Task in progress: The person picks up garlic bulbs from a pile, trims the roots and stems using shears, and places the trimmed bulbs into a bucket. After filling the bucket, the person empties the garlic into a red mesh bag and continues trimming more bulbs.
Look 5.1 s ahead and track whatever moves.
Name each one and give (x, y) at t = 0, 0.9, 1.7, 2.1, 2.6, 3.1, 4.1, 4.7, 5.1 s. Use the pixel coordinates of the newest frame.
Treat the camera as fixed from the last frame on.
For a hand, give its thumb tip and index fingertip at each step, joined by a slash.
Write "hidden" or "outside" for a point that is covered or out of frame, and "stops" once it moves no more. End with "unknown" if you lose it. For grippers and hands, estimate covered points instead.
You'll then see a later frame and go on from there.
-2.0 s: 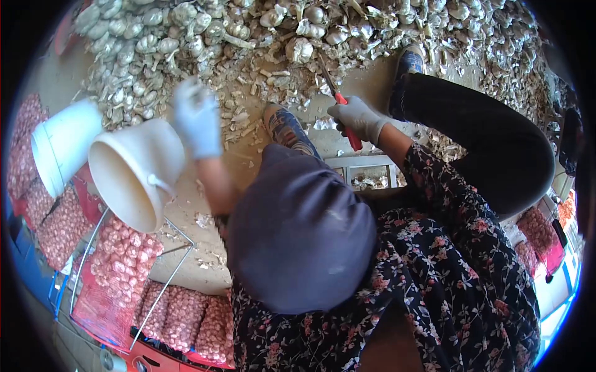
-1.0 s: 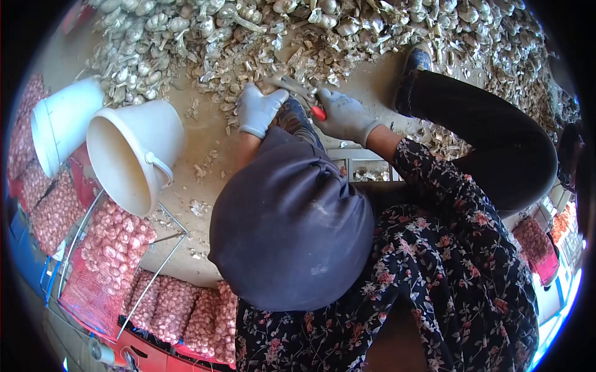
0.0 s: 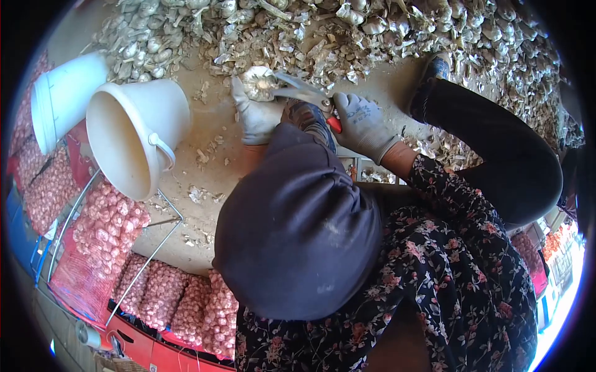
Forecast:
red-handled shears: (328, 112) (323, 102) (330, 104) (344, 92) (319, 73) (292, 73) (288, 83) (285, 86) (306, 92)
large white garlic bulb: (258, 84) hidden (205, 111) hidden hidden hidden hidden hidden hidden
long-stemmed garlic bulb: hidden hidden outside outside (244, 15) (238, 46) (224, 73) (231, 74) (226, 79)
right hand: (328, 121)/(340, 104) (325, 112)/(338, 101) (323, 116)/(335, 107) (331, 107)/(335, 109) (307, 89)/(314, 93) (286, 83)/(301, 82) (292, 92)/(300, 73) (290, 98)/(297, 75) (308, 100)/(315, 89)

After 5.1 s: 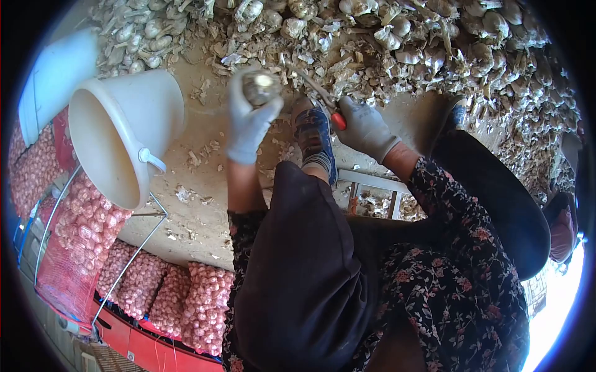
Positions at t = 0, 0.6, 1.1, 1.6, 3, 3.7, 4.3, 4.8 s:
red-handled shears: (333, 112) (359, 96) (375, 97) (348, 117) (335, 129) (359, 121) (383, 120) (381, 131)
pinkish garlic bulb: hidden hidden hidden (268, 74) (241, 83) hidden hidden hidden
small garlic bulb: hidden hidden hidden hidden hidden hidden (228, 101) (53, 105)
left hand: (271, 96)/(248, 71) (274, 47)/(258, 25) (273, 122)/(270, 112) (282, 83)/(272, 69) (228, 89)/(234, 71) (299, 39)/(304, 18) (201, 87)/(217, 76) (44, 101)/(51, 85)
right hand: (334, 121)/(343, 110) (351, 107)/(364, 101) (365, 107)/(375, 104) (349, 126)/(357, 116) (329, 137)/(337, 133) (353, 133)/(360, 134) (373, 133)/(376, 133) (375, 142)/(377, 135)

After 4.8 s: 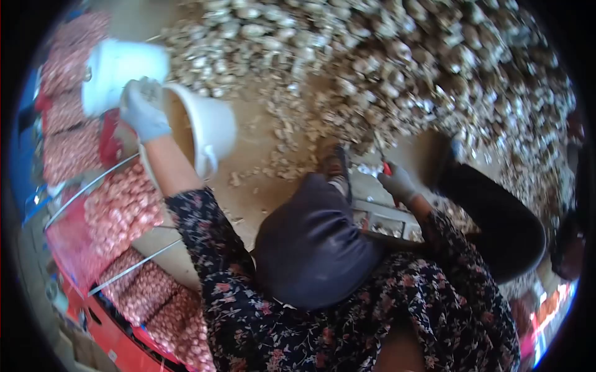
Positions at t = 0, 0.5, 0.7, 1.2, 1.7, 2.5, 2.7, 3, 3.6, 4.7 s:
red-handled shears: (386, 166) (384, 154) (381, 146) (368, 134) (373, 144) (350, 148) (346, 146) (361, 151) (378, 134) (365, 156)
pale garlic bulb: hidden (346, 89) (341, 97) (334, 105) (308, 119) (319, 123) (318, 125) (229, 120) hidden hidden
left hand: (140, 80)/(145, 74) (350, 96)/(339, 86) (347, 107)/(340, 91) (341, 118)/(333, 96) (321, 128)/(311, 112) (326, 133)/(311, 114) (327, 133)/(312, 116) (245, 121)/(233, 116) (353, 114)/(351, 93) (320, 120)/(300, 115)
right hand: (379, 174)/(383, 170) (378, 162)/(386, 161) (379, 153)/(388, 146) (372, 144)/(380, 129) (370, 150)/(378, 148) (350, 156)/(360, 146) (346, 152)/(355, 143) (354, 158)/(361, 161) (368, 143)/(370, 150) (362, 162)/(372, 160)

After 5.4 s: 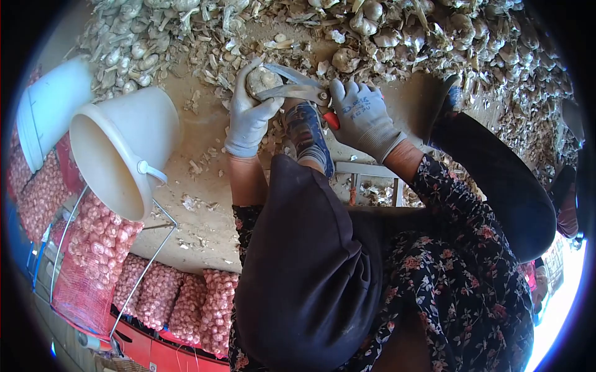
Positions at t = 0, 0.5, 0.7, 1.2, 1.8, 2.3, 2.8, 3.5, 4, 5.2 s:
red-handled shears: (324, 103) (330, 117) (363, 125) (353, 101) (343, 106) (338, 113) (338, 112) (363, 85) (291, 107) (322, 65)
dusty garlic bulb: (264, 82) (237, 92) (102, 174) hidden hidden hidden hidden hidden hidden hidden
brownish garlic bulb: (346, 60) (346, 60) (346, 60) (323, 61) (297, 77) (279, 84) (285, 91) hidden hidden hidden
left hand: (280, 99)/(261, 60) (247, 104)/(225, 81) (114, 155)/(90, 170) (328, 74)/(311, 49) (310, 90)/(291, 61) (292, 100)/(283, 69) (294, 104)/(289, 81) (222, 48)/(193, 53) (262, 135)/(254, 124) (204, 8)/(187, 6)
right hand: (330, 115)/(340, 92) (332, 126)/(343, 116) (358, 130)/(364, 126) (344, 114)/(348, 122) (347, 115)/(357, 101) (338, 124)/(348, 103) (340, 118)/(349, 110) (363, 90)/(372, 85) (300, 109)/(301, 94) (315, 78)/(325, 75)

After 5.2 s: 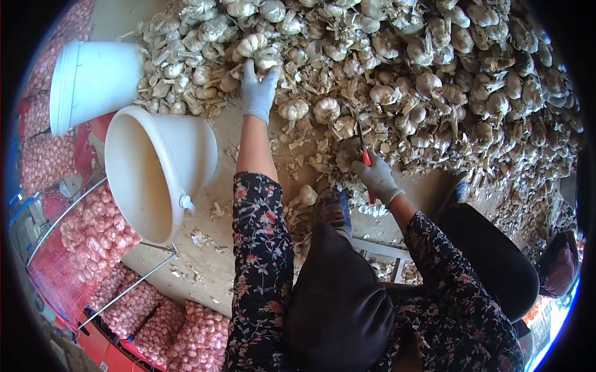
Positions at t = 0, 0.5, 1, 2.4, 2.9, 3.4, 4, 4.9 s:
red-handled shears: (364, 153) (370, 162) (383, 164) (334, 162) (330, 176) (332, 182) (344, 183) (340, 189)
large garlic bulb: hidden hidden hidden (272, 141) (281, 150) (287, 157) (268, 165) hidden
round stemmed garlic bulb: (306, 195) (306, 195) (306, 195) (306, 195) (306, 195) (306, 195) (306, 195) (304, 176)
left hand: (281, 66)/(263, 54) (271, 61)/(248, 51) unknown
right hand: (357, 164)/(363, 162) (361, 168)/(368, 164) (371, 169)/(378, 164) (326, 176)/(335, 170) (332, 188)/(343, 167) (336, 196)/(346, 173) (345, 190)/(353, 179) (343, 198)/(353, 179)

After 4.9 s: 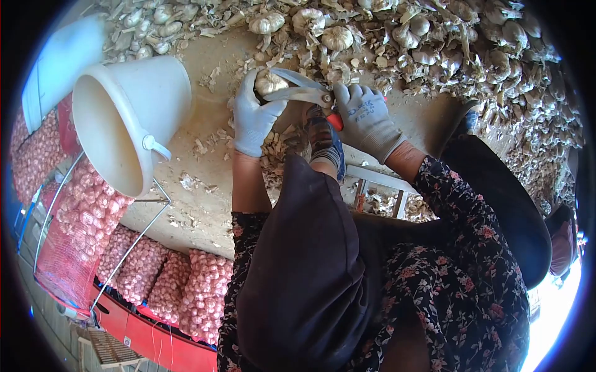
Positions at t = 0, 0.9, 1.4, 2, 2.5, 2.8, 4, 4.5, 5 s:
red-handled shears: (329, 106) (344, 118) (331, 116) (340, 111) (342, 82) (338, 75) (322, 107) (356, 110) (365, 106)
round stemmed garlic bulb: (270, 84) (276, 74) (253, 75) hidden hidden hidden hidden hidden hidden
wide ribbed garlic bulb: (266, 22) (266, 22) (266, 22) (266, 22) (271, 41) (278, 48) (261, 76) hidden hidden
papery garlic bulb: (308, 20) (308, 20) (308, 20) (308, 20) (308, 20) (308, 20) (308, 20) (308, 20) (304, 45)
left hand: (286, 97)/(263, 71) (284, 93)/(275, 64) (253, 77)/(258, 68) (194, 52)/(164, 60) (291, 50)/(259, 28) (296, 64)/(271, 32) (229, 69)/(263, 60) (185, 54)/(175, 41) (321, 54)/(289, 28)
right hand: (332, 116)/(344, 94) (342, 130)/(350, 118) (320, 135)/(330, 126) (335, 127)/(342, 129) (345, 92)/(357, 76) (342, 86)/(356, 62) (309, 126)/(322, 118) (343, 125)/(348, 129) (359, 118)/(373, 110)

